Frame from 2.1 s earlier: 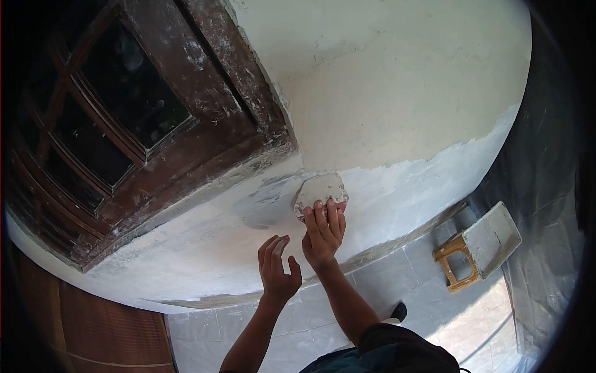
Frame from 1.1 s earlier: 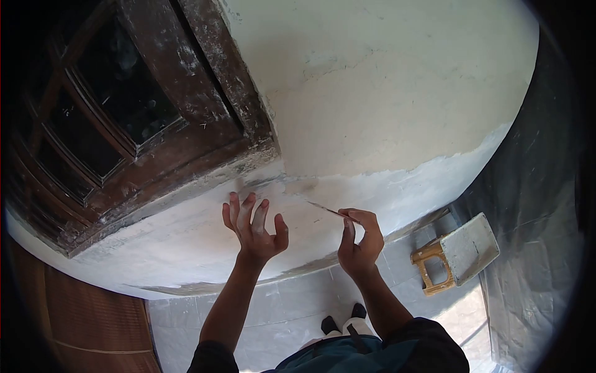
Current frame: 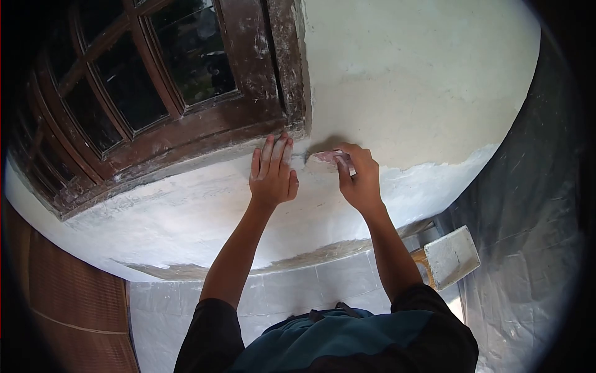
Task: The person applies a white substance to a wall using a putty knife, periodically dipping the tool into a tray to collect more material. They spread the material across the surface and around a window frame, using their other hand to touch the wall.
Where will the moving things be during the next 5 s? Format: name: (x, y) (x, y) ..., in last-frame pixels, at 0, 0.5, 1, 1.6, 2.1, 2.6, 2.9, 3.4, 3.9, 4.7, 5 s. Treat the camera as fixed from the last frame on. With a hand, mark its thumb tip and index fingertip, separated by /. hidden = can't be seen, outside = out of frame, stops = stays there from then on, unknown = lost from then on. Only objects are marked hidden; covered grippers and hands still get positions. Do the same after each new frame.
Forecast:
red putty scraper with white-coated blade: (330, 159) (352, 154) (359, 150) (348, 151) (333, 149) (335, 155) (344, 151) (349, 164) (347, 167) (362, 168) (364, 167)
right hand: (345, 155)/(343, 143) (361, 151)/(362, 141) (366, 152)/(367, 143) (357, 152)/(358, 139) (342, 153)/(338, 142) (346, 152)/(341, 140) (360, 148)/(359, 137) (366, 159)/(369, 150) (363, 165)/(368, 156) (369, 166)/(375, 159) (373, 166)/(379, 158)

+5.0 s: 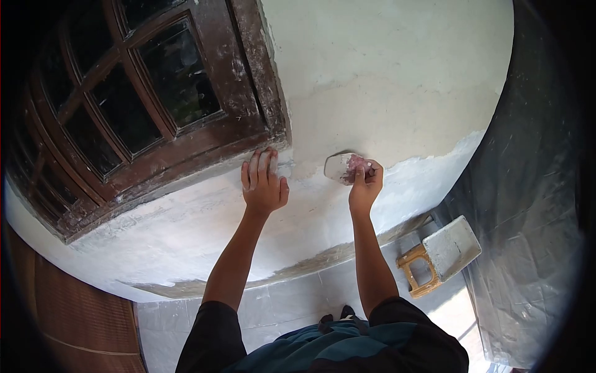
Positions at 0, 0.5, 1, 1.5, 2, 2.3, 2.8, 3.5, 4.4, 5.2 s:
red putty scraper with white-coated blade: (347, 169) (343, 172) (339, 174) (339, 175) (367, 193) (399, 211) (451, 235) (475, 257) (473, 248) (469, 251)
left hand: (281, 177)/(273, 153) (282, 178)/(273, 154) (282, 178)/(274, 153) (282, 177)/(273, 152) (318, 198)/(313, 174) (372, 229)/(380, 211) (431, 246)/(436, 236) (449, 260)/(451, 251) (451, 264)/(454, 255) unknown
right hand: (355, 166)/(361, 159) (351, 170)/(355, 164) (351, 171)/(355, 165) (353, 174)/(357, 169) (382, 194)/(385, 189) (411, 212)/(414, 207) (458, 238)/(458, 236) (480, 254)/(479, 256) (473, 248)/(474, 246) (469, 247)/(469, 250)

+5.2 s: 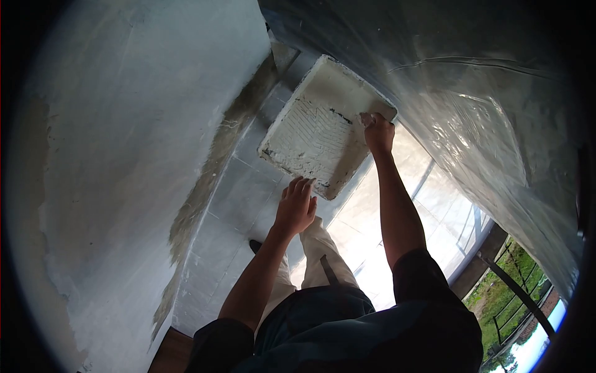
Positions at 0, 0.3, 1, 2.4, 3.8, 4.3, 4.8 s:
red putty scraper with white-coated blade: (370, 121) (362, 135) (284, 164) (100, 343) outside (88, 359) (97, 360)
right hand: (365, 116)/(371, 119) (361, 123)/(367, 129) (294, 159)/(292, 152) (105, 347)/(97, 339) outside (96, 360)/(89, 361) (105, 362)/(98, 363)

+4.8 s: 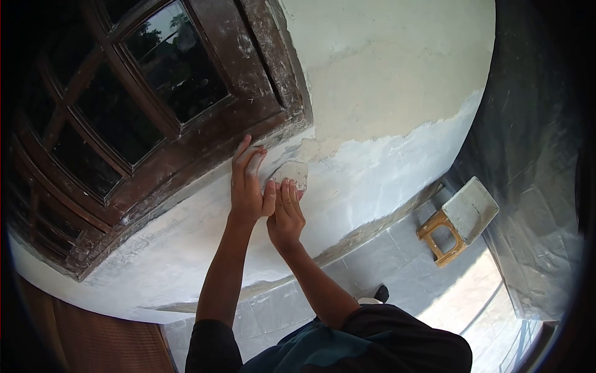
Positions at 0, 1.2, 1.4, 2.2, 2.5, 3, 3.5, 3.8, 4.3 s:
red putty scraper with white-coated blade: (289, 180) (326, 135) (331, 123) (342, 114) (347, 127) (328, 137) (327, 112) (332, 110) (334, 134)
left hand: (272, 177)/(262, 149) (275, 157)/(269, 133) unknown
right hand: (278, 198)/(280, 183) (343, 127)/(335, 114) (346, 117)/(341, 103) (352, 114)/(350, 101) (357, 127)/(352, 115) (340, 132)/(333, 120) (342, 104)/(333, 92) (343, 105)/(336, 92) (342, 125)/(333, 115)

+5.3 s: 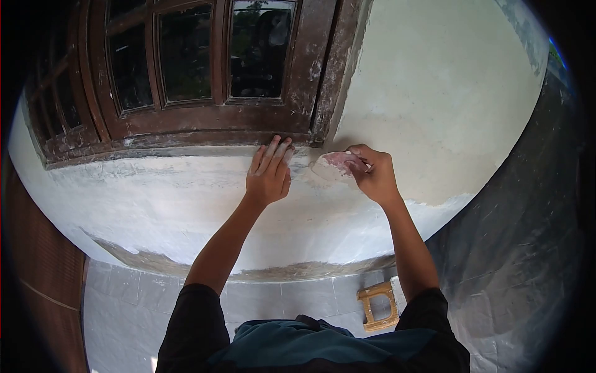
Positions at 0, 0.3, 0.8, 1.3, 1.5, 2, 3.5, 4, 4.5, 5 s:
red putty scraper with white-coated blade: (340, 164) (343, 156) (349, 151) (335, 147) (335, 163) (335, 145) (338, 154) (338, 158) (329, 184) (340, 191)
right hand: (351, 161)/(352, 149) (353, 157)/(353, 145) (359, 154)/(359, 143) (347, 147)/(339, 138) (346, 156)/(338, 149) (346, 144)/(339, 136) (350, 151)/(348, 141) (353, 156)/(350, 147) (343, 190)/(347, 182) (347, 198)/(353, 191)

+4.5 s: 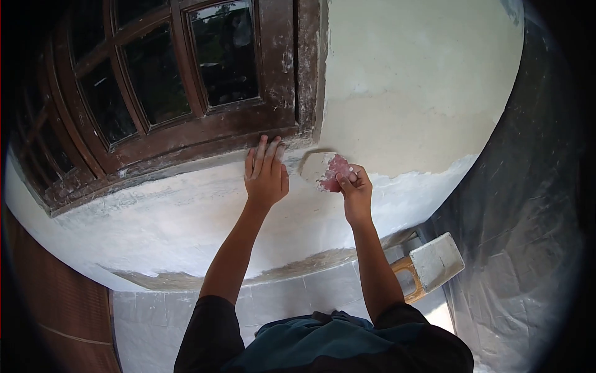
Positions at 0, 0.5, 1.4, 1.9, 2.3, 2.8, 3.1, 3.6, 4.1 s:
red putty scraper with white-coated blade: (327, 172) (340, 177) (324, 170) (344, 183) (337, 182) (331, 183) (329, 182) (348, 178) (345, 176)
right hand: (342, 175)/(344, 166) (348, 182)/(353, 174) (341, 176)/(346, 167) (350, 185)/(354, 178) (349, 185)/(352, 178) (340, 188)/(343, 180) (343, 187)/(345, 179) (357, 180)/(360, 173) (354, 180)/(357, 173)

